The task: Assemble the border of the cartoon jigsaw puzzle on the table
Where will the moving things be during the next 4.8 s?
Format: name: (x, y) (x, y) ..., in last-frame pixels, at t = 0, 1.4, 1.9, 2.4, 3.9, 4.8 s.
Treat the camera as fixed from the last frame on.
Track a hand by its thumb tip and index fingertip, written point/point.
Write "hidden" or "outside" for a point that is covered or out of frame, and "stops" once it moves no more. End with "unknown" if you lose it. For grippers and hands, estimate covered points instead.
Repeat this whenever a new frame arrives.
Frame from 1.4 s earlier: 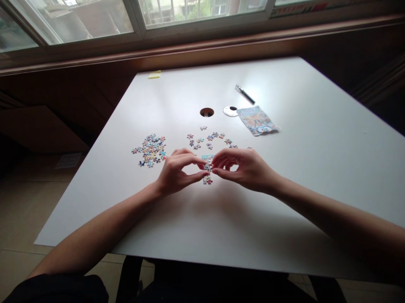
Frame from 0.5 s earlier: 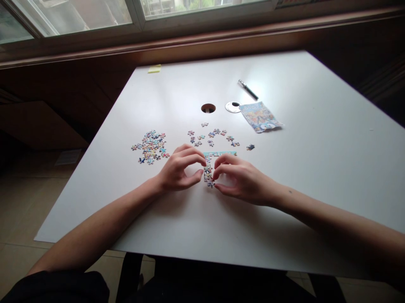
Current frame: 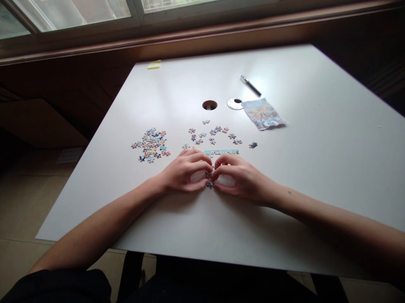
multicolored jigsaw edge piece: (209, 184) (248, 131) (248, 133) (248, 131) stops
left hand: (206, 181)/(212, 175) (176, 143)/(180, 142) (181, 147)/(186, 142) stops
right hand: (216, 185)/(213, 182) (253, 132)/(254, 131) (253, 133)/(256, 132) (253, 132)/(255, 132) (253, 132)/(250, 129) (252, 129)/(250, 127)

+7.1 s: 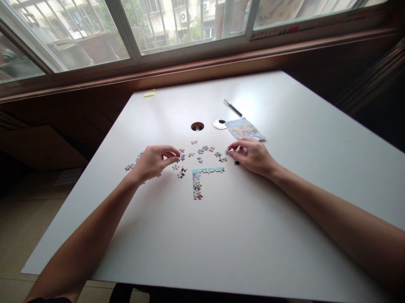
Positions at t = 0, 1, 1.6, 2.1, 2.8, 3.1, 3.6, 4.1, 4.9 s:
small pastel jigsaw piece: (180, 157) (171, 157) (169, 159) (176, 162) (174, 163) (184, 164) (192, 163) stops
left hand: (179, 159)/(180, 157) (170, 161)/(170, 154) (168, 159)/(170, 163) (174, 164)/(178, 164) (172, 163)/(176, 165) (180, 166)/(183, 166) (187, 173)/(185, 174) (183, 176)/(178, 181) (183, 177)/(177, 183)

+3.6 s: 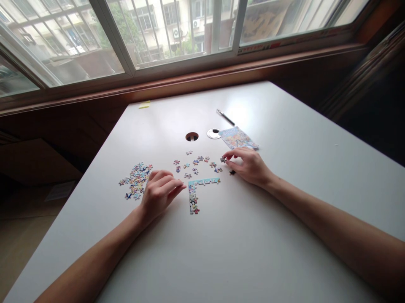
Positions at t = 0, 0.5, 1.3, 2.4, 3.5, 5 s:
multicolored jigsaw edge piece: (223, 160) (226, 155) (225, 158) (225, 158) (224, 161) (211, 176)
left hand: (182, 186)/(181, 187) (179, 190)/(173, 195) stops
right hand: (228, 160)/(224, 159) (231, 157)/(228, 154) (230, 159)/(226, 156) (229, 159)/(226, 157) (228, 160)/(225, 159) (217, 178)/(216, 175)

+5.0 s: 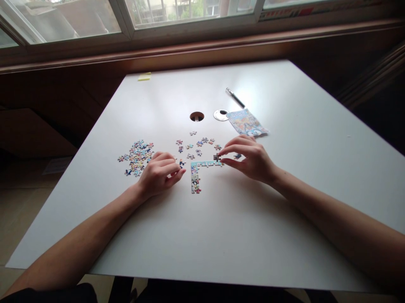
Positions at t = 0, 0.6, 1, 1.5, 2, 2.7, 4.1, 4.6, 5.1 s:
multicolored jigsaw edge piece: (216, 157) (198, 193) (196, 197) (196, 197) (196, 189) stops
left hand: (183, 171)/(175, 176) (188, 186)/(194, 185) (190, 195)/(196, 190) (191, 197)/(196, 190) (192, 197)/(196, 190) (186, 186)/(190, 185) (190, 195)/(195, 185) (191, 189)/(195, 183) (175, 162)/(178, 158)
right hand: (222, 160)/(221, 157) (204, 194)/(201, 193) (201, 199)/(200, 196) (202, 202)/(197, 199) (207, 196)/(201, 198) (237, 144)/(231, 146) (229, 151)/(225, 150) (228, 153)/(224, 154) (226, 159)/(219, 159)

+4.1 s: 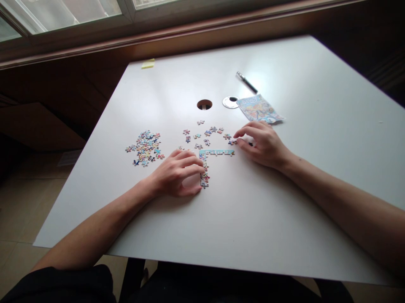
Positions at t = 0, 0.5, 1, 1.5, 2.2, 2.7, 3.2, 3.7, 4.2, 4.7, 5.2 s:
dark navy jigsaw piece: (251, 144) (251, 144) (251, 144) (251, 144) (251, 144) (251, 144) (249, 143) (247, 142) (246, 141) (245, 141) (242, 139)
left hand: (199, 185)/(204, 175) (200, 179)/(204, 172) (182, 151)/(186, 148) (173, 146)/(181, 137) (177, 147)/(184, 141) (174, 148)/(182, 141) (173, 149)/(180, 139) (168, 150)/(180, 144) stops
right hand: (240, 140)/(235, 139) (238, 142)/(234, 143) (236, 148)/(229, 148) (238, 144)/(232, 144) (239, 142)/(233, 140) (242, 139)/(234, 136) (244, 137)/(237, 135) (250, 143)/(237, 136) (251, 144)/(236, 136) (251, 143)/(236, 134) (250, 142)/(237, 132)

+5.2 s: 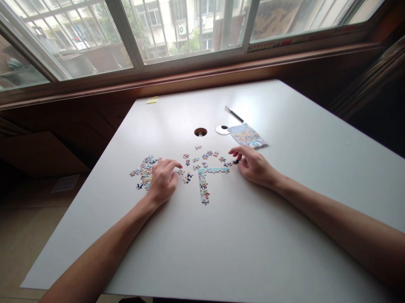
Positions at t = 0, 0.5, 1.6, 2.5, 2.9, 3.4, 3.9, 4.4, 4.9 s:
left hand: (173, 173)/(182, 170) (173, 174)/(182, 170) (171, 178)/(177, 168) (172, 176)/(176, 170) (173, 177)/(177, 173) (170, 183)/(175, 174) (171, 179)/(171, 172) (170, 183)/(169, 172) (171, 178)/(169, 173)
right hand: (243, 164)/(230, 155) (240, 162)/(231, 156) (238, 161)/(229, 159) (233, 160)/(229, 156) stops

